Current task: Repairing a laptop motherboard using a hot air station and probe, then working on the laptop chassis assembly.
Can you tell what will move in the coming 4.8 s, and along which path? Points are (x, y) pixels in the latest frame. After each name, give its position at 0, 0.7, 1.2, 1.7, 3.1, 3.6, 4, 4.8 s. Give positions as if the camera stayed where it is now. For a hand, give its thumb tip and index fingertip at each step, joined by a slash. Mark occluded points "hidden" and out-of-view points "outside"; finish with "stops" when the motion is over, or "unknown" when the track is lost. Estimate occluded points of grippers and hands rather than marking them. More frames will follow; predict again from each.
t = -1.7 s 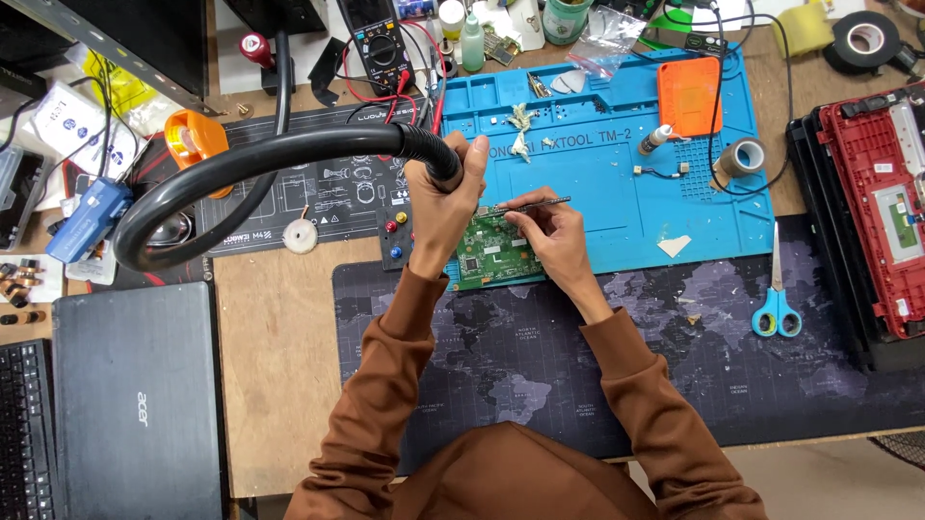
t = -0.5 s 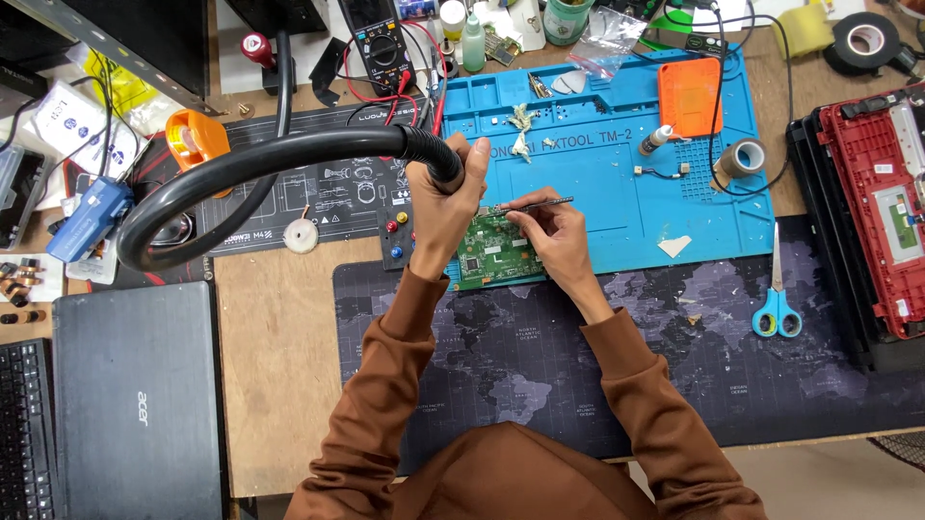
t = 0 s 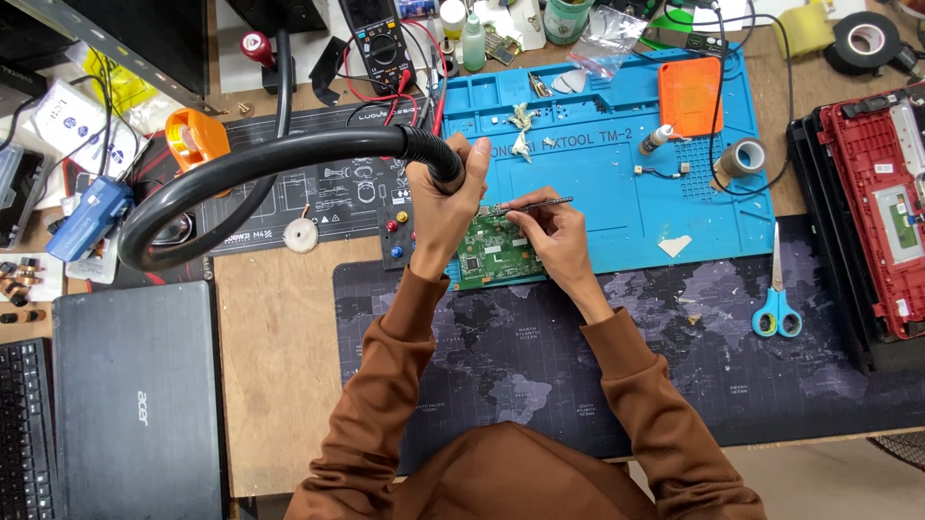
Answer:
black hot air gun with hose: (449, 176) (451, 177) (456, 177) (454, 178) (453, 181) (436, 183) (425, 185) (434, 187)
metal tweezers: (538, 204) (538, 204) (537, 205) (537, 204) (541, 203) (539, 208) (526, 246) (531, 250)
left hand: (485, 142)/(478, 187) (489, 144)/(480, 189) (495, 144)/(485, 191) (491, 143)/(482, 189) (492, 146)/(483, 192) (476, 150)/(468, 194) (463, 151)/(460, 196) (472, 151)/(466, 198)
right hand: (507, 213)/(510, 204) (507, 213)/(509, 205) (507, 215)/(508, 206) (507, 216)/(510, 207) (511, 213)/(514, 206) (509, 215)/(510, 209) (511, 244)/(502, 242) (515, 247)/(514, 240)

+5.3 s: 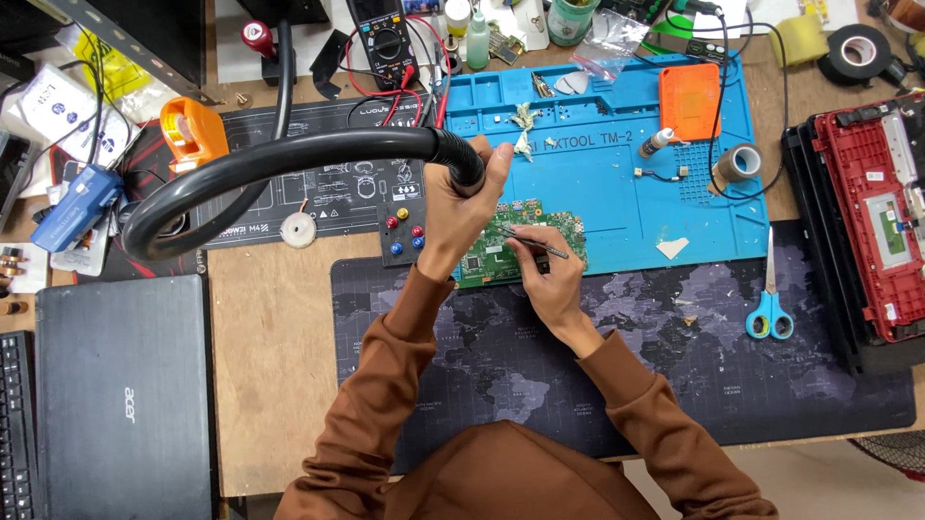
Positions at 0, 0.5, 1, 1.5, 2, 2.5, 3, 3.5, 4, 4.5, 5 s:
metal tweezers: (536, 244) (537, 243) (541, 238) (543, 214) stops
right hand: (509, 238)/(515, 232) (511, 234)/(514, 229) (517, 232)/(520, 227) (513, 218)/(513, 212) stops

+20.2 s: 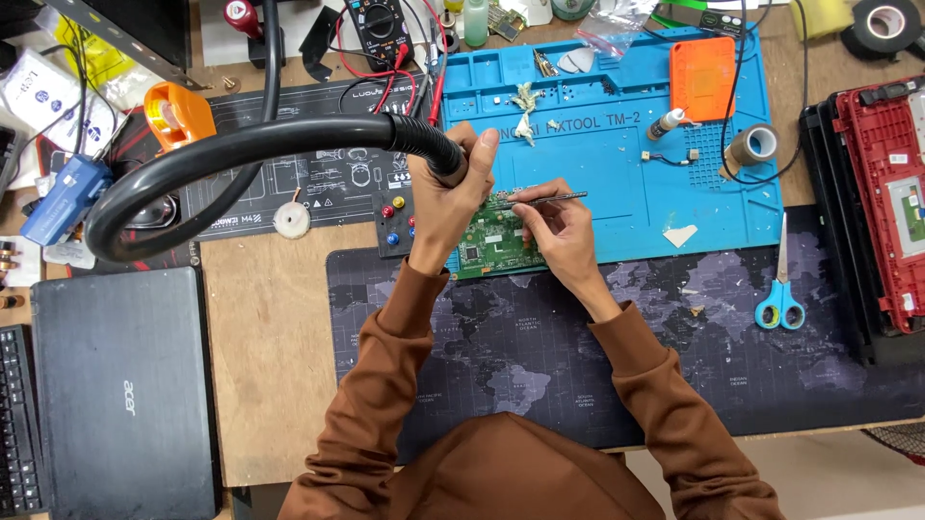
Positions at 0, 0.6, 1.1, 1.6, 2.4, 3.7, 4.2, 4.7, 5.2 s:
black hot air gun with hose: (448, 168) (447, 168) (448, 166) (447, 167) (447, 166) (324, 172) (291, 170) (278, 173) (170, 117)
metal tweezers: (549, 199) (543, 201) (544, 200) (545, 200) (544, 200) (595, 214) stops
left hand: (493, 133)/(480, 181) (492, 132)/(479, 179) (492, 129)/(479, 177) (491, 129)/(478, 179) (491, 128)/(478, 178) (326, 189)/(309, 151) (301, 251)/(236, 202) (243, 235)/(204, 200) (90, 193)/(48, 177)
right hand: (517, 205)/(518, 200) (513, 207)/(514, 201) (512, 207)/(514, 201) (515, 205)/(516, 200) (513, 205)/(515, 202) (394, 258)/(375, 251) (299, 188)/(286, 197) (261, 204)/(263, 216) (190, 367)/(172, 337)

